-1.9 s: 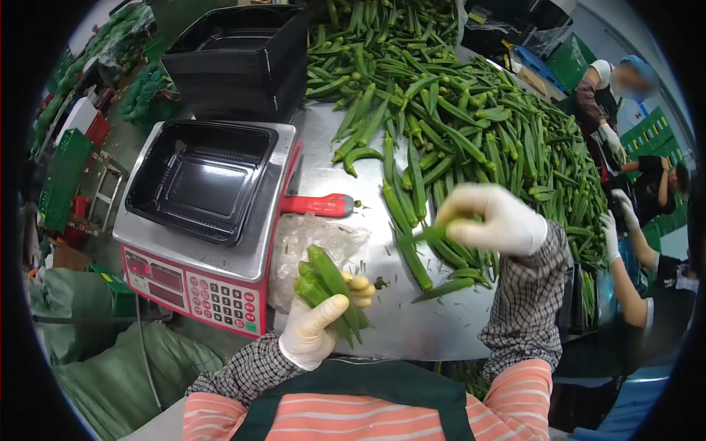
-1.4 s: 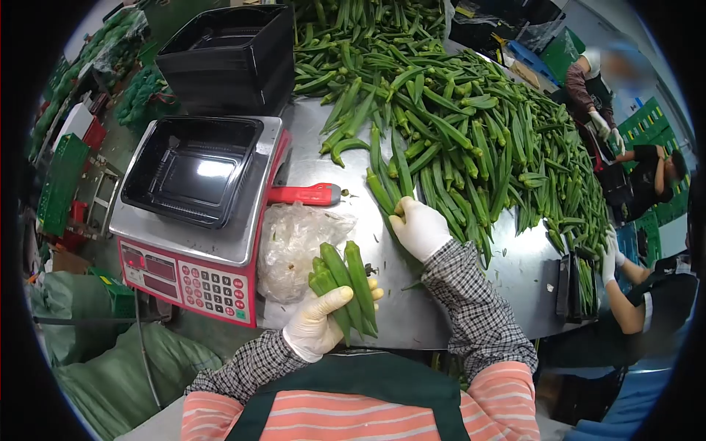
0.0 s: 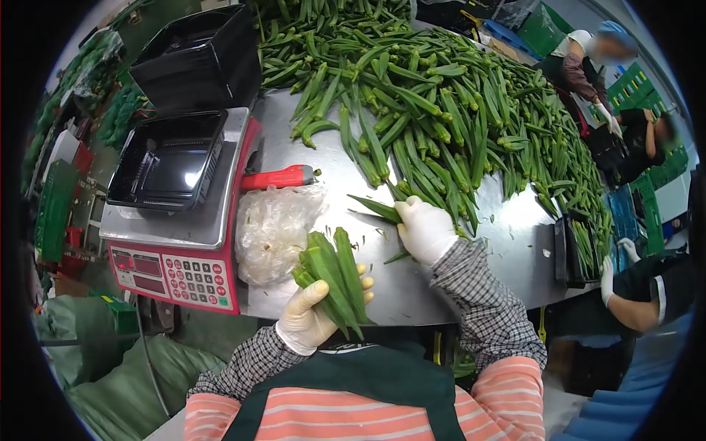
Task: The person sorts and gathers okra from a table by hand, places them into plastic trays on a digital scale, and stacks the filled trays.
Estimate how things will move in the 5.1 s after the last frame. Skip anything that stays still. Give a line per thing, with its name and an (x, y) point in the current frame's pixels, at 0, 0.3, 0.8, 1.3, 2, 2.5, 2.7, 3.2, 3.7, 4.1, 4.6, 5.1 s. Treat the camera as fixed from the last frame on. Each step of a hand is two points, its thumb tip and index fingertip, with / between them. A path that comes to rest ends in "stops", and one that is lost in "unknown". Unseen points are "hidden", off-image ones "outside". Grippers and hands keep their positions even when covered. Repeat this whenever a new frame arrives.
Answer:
bunch of okra: (333, 280) (345, 279) (338, 281) (349, 285) (374, 281) (364, 277) (379, 280) (359, 284) (127, 192) (168, 163) (172, 174) (172, 174)
bunch of okra: hidden hidden hidden hidden hidden hidden hidden hidden hidden hidden (321, 250) (307, 245)
curved okra pod: hidden (452, 230) (452, 230) (452, 230) (452, 230) (452, 230) (452, 230) (452, 230) (450, 231) (440, 232) (326, 250) (313, 247)
left hand: (322, 282)/(350, 258) (322, 272)/(352, 249) (340, 284)/(363, 261) (350, 284)/(380, 263) (388, 276)/(414, 262) (379, 270)/(403, 255) (397, 274)/(419, 261) (376, 280)/(397, 263) (166, 192)/(139, 130) (151, 175)/(141, 104) (318, 242)/(338, 228) (308, 238)/(327, 232)
right hand: (402, 225)/(403, 213) (383, 267)/(360, 243) (437, 247)/(428, 232) (415, 263)/(404, 236) (501, 247)/(505, 228) (574, 285)/(571, 281) (539, 268)/(540, 259) (575, 304)/(576, 299) (469, 239)/(471, 227) (454, 235)/(453, 225) (338, 222)/(334, 204) (364, 169)/(373, 135)

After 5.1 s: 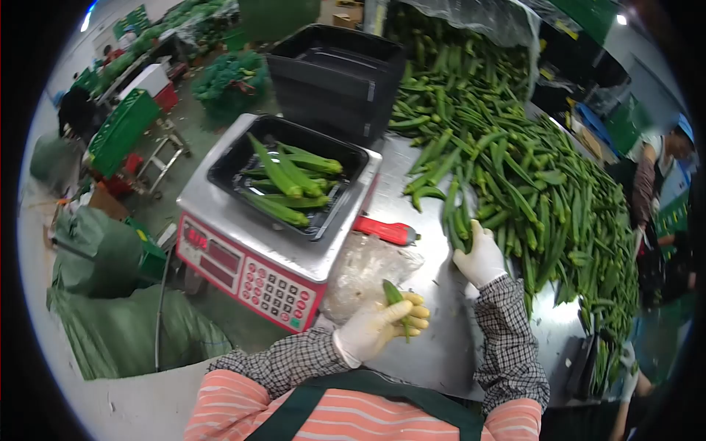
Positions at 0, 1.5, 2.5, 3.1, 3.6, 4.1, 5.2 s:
black plastic tray: (288, 176) (288, 176) (288, 176) (288, 176) (288, 176) (288, 176) (496, 306)
bunch of okra: (289, 181) (289, 181) (289, 181) (289, 181) (289, 181) (289, 181) (485, 318)
bunch of okra: (397, 305) (413, 305) (411, 293) (278, 162) (290, 166) (290, 166) (510, 308)
left hand: (406, 304)/(419, 301) (412, 290)/(434, 288) (427, 304)/(436, 285) (353, 331)/(382, 305) (346, 330)/(370, 319) (359, 333)/(380, 324) (325, 53)/(345, 30)
right hand: (461, 251)/(477, 221) (478, 261)/(479, 246) (412, 338)/(431, 277) (283, 197)/(297, 146) (471, 225)/(471, 209) (476, 235)/(475, 226) (533, 343)/(525, 344)

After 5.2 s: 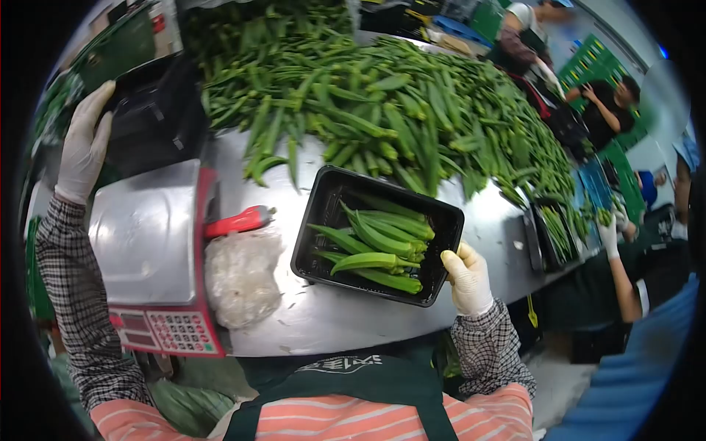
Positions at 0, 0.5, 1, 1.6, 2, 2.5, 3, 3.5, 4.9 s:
black plastic tray: (377, 236) (440, 256) (549, 234) (560, 228) stops
black plastic tray: (149, 83) (132, 88) (115, 171) (128, 230) stops
bunch of okra: (373, 254) (434, 268) (543, 242) (561, 230) stops
bunch of okra: (384, 232) (452, 254) (557, 235) hidden hidden hidden hidden hidden hidden
bunch of okra: hidden hidden hidden hidden hidden hidden (372, 308) (398, 310) (393, 320)
left hand: (103, 113)/(109, 84) (108, 116)/(111, 90) (103, 235)/(100, 212) (325, 328)/(337, 300) (411, 347)/(414, 334) (410, 341)/(415, 333) (363, 294)/(382, 294) (406, 320)/(407, 303) (390, 324)/(402, 304)
right hand: (444, 252)/(436, 257) (485, 283)/(481, 287) (567, 270)/(564, 274) (592, 250)/(597, 249) (411, 208)/(411, 193) (445, 225)/(445, 209) (434, 263)/(438, 254) (444, 282)/(442, 262) (418, 315)/(404, 305)

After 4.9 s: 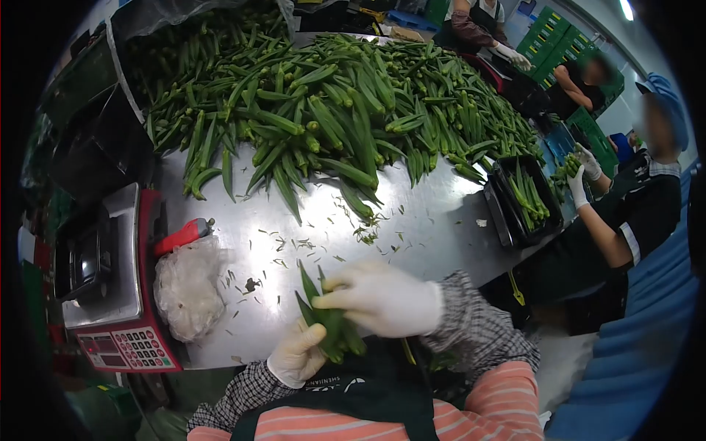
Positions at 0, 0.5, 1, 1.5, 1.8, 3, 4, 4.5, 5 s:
crumpled clear plastic bag: (190, 289) (190, 289) (190, 289) (190, 289) (190, 289) (190, 289) (279, 260) (325, 204) (474, 277)
bunch of okra: (329, 320) (310, 316) (300, 315) (292, 315) (288, 318) (64, 247) (82, 250) stops
okra pod: hidden hidden (356, 181) (358, 180) (382, 191) hidden hidden hidden hidden
left hand: (322, 324)/(340, 302) (295, 320)/(313, 291) (286, 316)/(303, 292) (279, 323)/(298, 295) (275, 333)/(300, 304) (46, 234)/(56, 226) (157, 357)/(153, 311) (217, 350)/(219, 325) (249, 347)/(255, 329)
right hand: (349, 312)/(329, 302) (355, 256)/(354, 247) (377, 186)/(378, 182) (370, 200)/(379, 188) (406, 179)/(406, 176) (229, 297)/(224, 289) (270, 299)/(270, 267) (295, 228)/(307, 195) (464, 284)/(473, 268)

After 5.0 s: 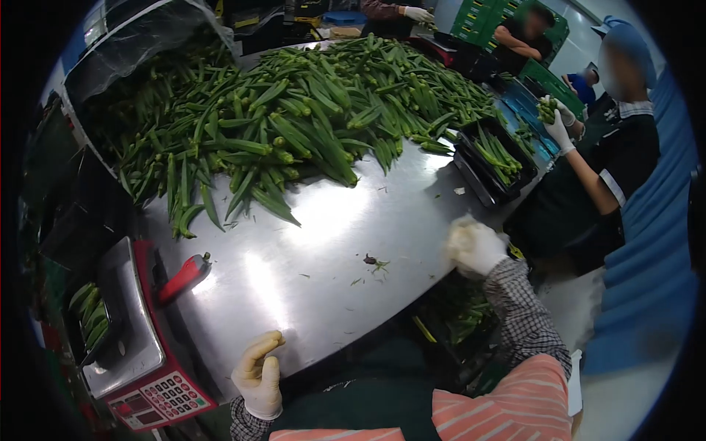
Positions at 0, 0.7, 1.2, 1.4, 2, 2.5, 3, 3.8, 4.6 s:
crumpled clear plastic bag: (466, 243) (330, 267) (452, 230) (379, 195) (522, 270) (189, 306) (196, 311) stops
left hand: (275, 359)/(276, 342) (274, 361)/(277, 345) (290, 346)/(292, 331) (287, 352)/(289, 337) (290, 350)/(293, 336) (267, 374)/(266, 362) (263, 355)/(258, 342) (259, 351)/(254, 340) (260, 347)/(258, 335)
right hand: (458, 251)/(463, 234) (320, 297)/(315, 279) (442, 231)/(444, 226) (365, 207)/(374, 187) (521, 265)/(518, 271) (205, 341)/(179, 317) (198, 198)/(199, 173) (259, 168)/(247, 151) (268, 124)/(276, 102)

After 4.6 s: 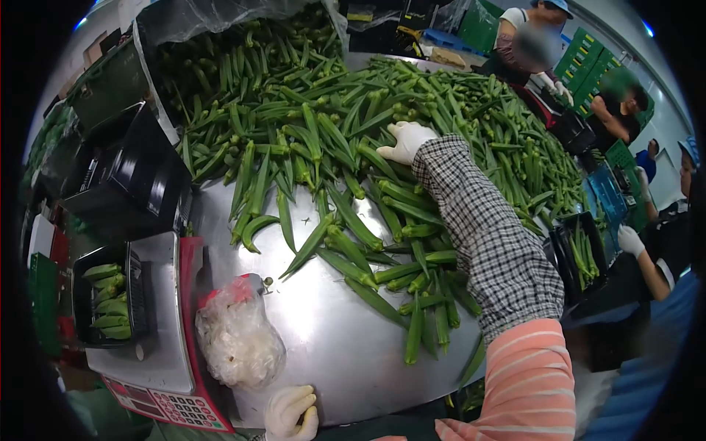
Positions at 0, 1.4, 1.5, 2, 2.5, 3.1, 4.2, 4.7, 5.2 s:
bunch of okra: hidden hidden hidden (489, 370) (412, 406) (374, 406) (347, 404) (332, 404) (335, 410)
okra pod: hidden (422, 220) (439, 251) hidden hidden hidden hidden hidden hidden
left hand: (309, 404)/(313, 396) (317, 414)/(320, 409) (316, 414)/(318, 409) (404, 427)/(412, 420) (420, 411)/(422, 379) (373, 398)/(399, 384) (355, 407)/(366, 382) (342, 410)/(354, 385) (338, 412)/(362, 387)
right hand: (380, 151)/(393, 125) (420, 233)/(425, 213) (455, 228)/(455, 214) (548, 354)/(552, 343) (437, 413)/(433, 399) (485, 338)/(476, 329) (437, 317)/(432, 304) (393, 317)/(388, 300) (362, 392)/(337, 384)

